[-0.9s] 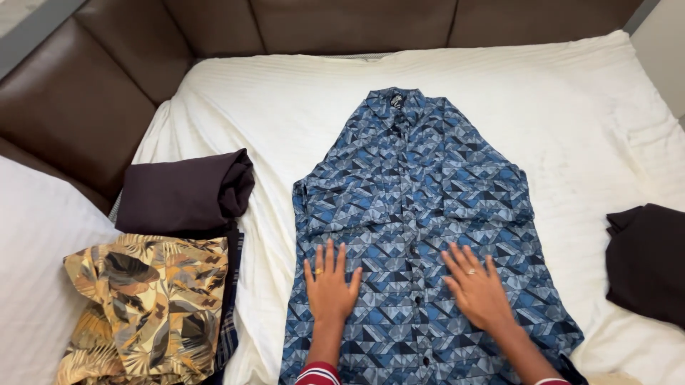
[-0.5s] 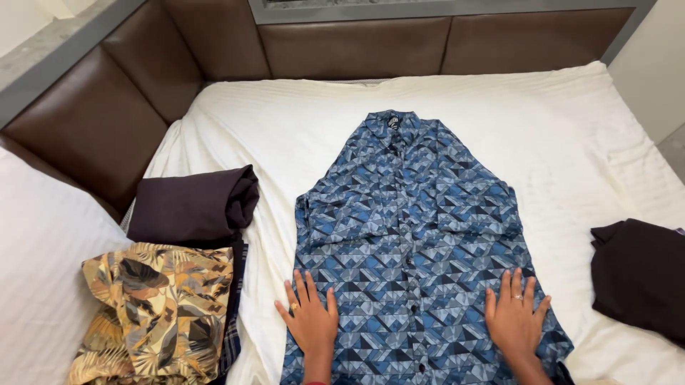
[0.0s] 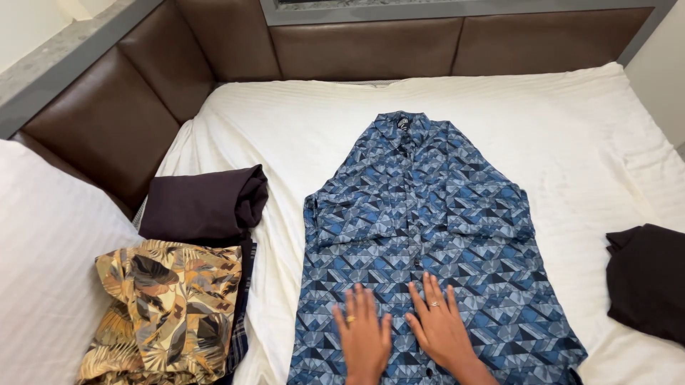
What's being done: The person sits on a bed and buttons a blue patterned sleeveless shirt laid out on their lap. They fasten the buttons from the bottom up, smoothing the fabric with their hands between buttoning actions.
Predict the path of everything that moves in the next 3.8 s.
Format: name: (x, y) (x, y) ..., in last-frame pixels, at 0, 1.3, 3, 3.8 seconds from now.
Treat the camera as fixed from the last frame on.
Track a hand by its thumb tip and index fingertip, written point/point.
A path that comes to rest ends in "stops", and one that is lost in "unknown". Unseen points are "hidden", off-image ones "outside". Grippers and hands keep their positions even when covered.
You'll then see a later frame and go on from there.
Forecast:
blue geometric patterned shirt: (415, 248) (412, 201) (420, 214) (420, 204)
left hand: (381, 312)/(357, 289) (403, 198)/(402, 205) (427, 229)/(419, 230) (416, 202)/(413, 208)
right hand: (408, 314)/(413, 282) (416, 212)/(421, 209) (431, 231)/(431, 230) (430, 227)/(430, 222)

